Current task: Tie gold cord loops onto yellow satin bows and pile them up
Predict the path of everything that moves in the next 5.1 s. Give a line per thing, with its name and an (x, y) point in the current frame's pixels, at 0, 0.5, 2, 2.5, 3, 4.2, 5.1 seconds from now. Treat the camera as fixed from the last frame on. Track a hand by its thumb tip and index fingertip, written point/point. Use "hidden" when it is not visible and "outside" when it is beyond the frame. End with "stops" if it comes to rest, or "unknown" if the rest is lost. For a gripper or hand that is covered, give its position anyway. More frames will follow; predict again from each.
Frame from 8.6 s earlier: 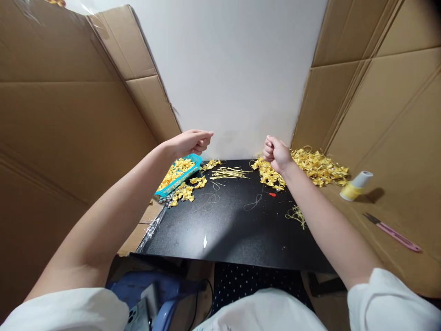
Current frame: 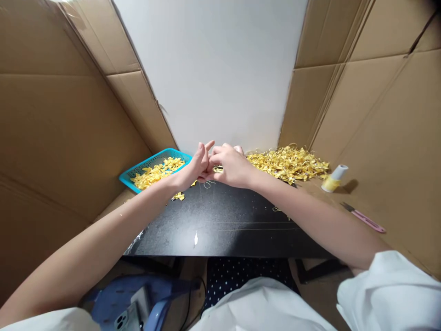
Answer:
long thin gold cord: (231, 222) (224, 218) (226, 177) (214, 195) (206, 195) (204, 193) (202, 194)
left hand: (200, 139)/(213, 144) (209, 153)/(224, 154) unknown
right hand: (206, 175)/(212, 176) (213, 183)/(220, 183) (265, 172)/(271, 175) (269, 193)/(272, 193) (322, 202)/(326, 208) (246, 198)/(247, 202) (248, 194)/(246, 196)

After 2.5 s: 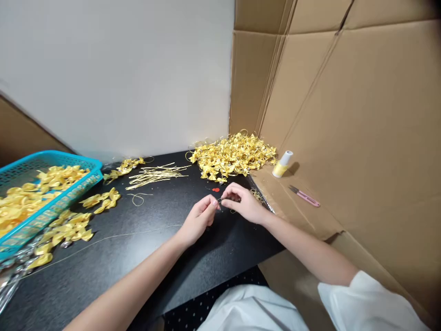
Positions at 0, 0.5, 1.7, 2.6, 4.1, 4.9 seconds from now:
long thin gold cord: (138, 233) (126, 232) (121, 231) (117, 233) (120, 232) (121, 232)
red needle threader: (216, 189) (216, 189) (216, 189) (216, 189) (211, 202) (210, 203)
left hand: (217, 200)/(215, 211) (198, 212)/(200, 221) (196, 214)/(199, 229) (202, 215)/(182, 222) stops
right hand: (224, 201)/(228, 199) (276, 192)/(279, 196) (196, 215)/(199, 219) (198, 207)/(197, 209) (208, 203)/(206, 207) (208, 203)/(206, 207)

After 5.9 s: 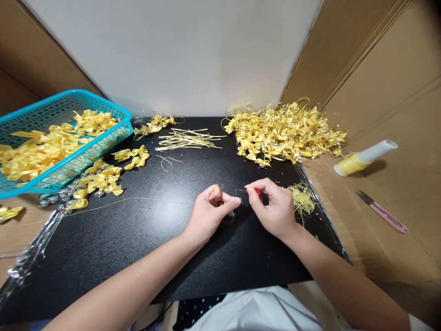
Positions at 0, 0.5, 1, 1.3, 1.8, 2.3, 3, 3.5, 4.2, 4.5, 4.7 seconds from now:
red needle threader: (256, 191) (257, 192) (254, 195) (250, 193) (248, 186) (241, 192) (238, 193) (237, 195) (237, 198) (240, 195) (243, 193)
sewing needle: (236, 192) (236, 192) (240, 194) (243, 195) (247, 197) hidden hidden hidden hidden (239, 206) (240, 205)
left hand: (241, 201)/(214, 204) (240, 201)/(214, 204) (241, 201)/(215, 204) (243, 201)/(215, 204) (226, 188)/(225, 203) (227, 187)/(220, 205) (228, 189)/(221, 206) (220, 187)/(223, 209) (231, 204)/(226, 213) (226, 199)/(234, 198) (228, 203)/(239, 200)
right hand: (251, 190)/(248, 195) (251, 189)/(248, 194) (249, 192)/(243, 197) (243, 192)/(240, 196) (249, 182)/(248, 186) (242, 187)/(243, 193) (239, 189)/(242, 197) (238, 190)/(239, 196) (238, 195)/(239, 201) (243, 191)/(242, 196) (245, 189)/(244, 193)

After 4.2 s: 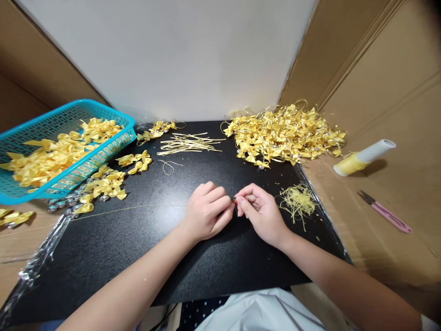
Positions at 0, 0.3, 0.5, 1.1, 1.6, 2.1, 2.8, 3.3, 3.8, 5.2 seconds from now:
long thin gold cord: (152, 206) (152, 205) (152, 205) (153, 206) (152, 206) (149, 208) (147, 207) (146, 208) (150, 207) (215, 181)
red needle threader: (236, 200) (239, 197) (242, 194) (245, 193) (247, 191) (242, 196) (240, 194) (239, 197) (237, 201) (244, 198)
left hand: (231, 206)/(226, 215) (226, 201)/(233, 200) (228, 205)/(238, 202) (232, 218)/(239, 210) (228, 191)/(222, 193) (242, 204)/(243, 201) (230, 195)/(230, 198) (226, 191)/(225, 197) (228, 192)/(225, 202) (200, 177)/(201, 180)
right hand: (237, 197)/(238, 203) (242, 193)/(241, 198) (244, 191)/(243, 195) (248, 190)/(245, 194) (251, 191)/(247, 192) (245, 196)/(244, 196) (243, 195)/(242, 196) (239, 200)/(241, 201) (236, 204)/(237, 205) (244, 200)/(245, 199)

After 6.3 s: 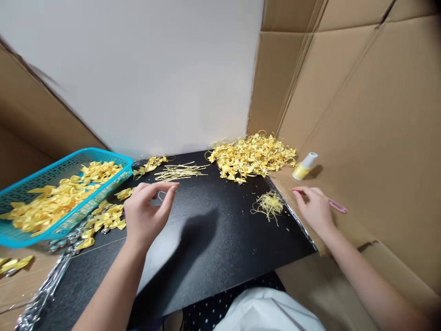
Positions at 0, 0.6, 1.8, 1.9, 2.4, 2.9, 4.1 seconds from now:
long thin gold cord: (224, 188) (235, 185) (187, 180) (189, 178) (188, 184) (188, 193) (172, 180)
red needle threader: (294, 189) hidden (308, 201) stops
left hand: (173, 188)/(175, 188) (190, 181)/(192, 181) (119, 96)/(115, 101) (115, 83)/(110, 86) (95, 40)/(96, 41) (110, 50)/(104, 48) (109, 58)/(117, 64)
right hand: (292, 193)/(289, 193) (292, 189)/(292, 186) (201, 202)/(207, 216) (201, 199)/(204, 212) (206, 213)/(210, 224) (224, 222)/(223, 216) (172, 197)/(175, 200)

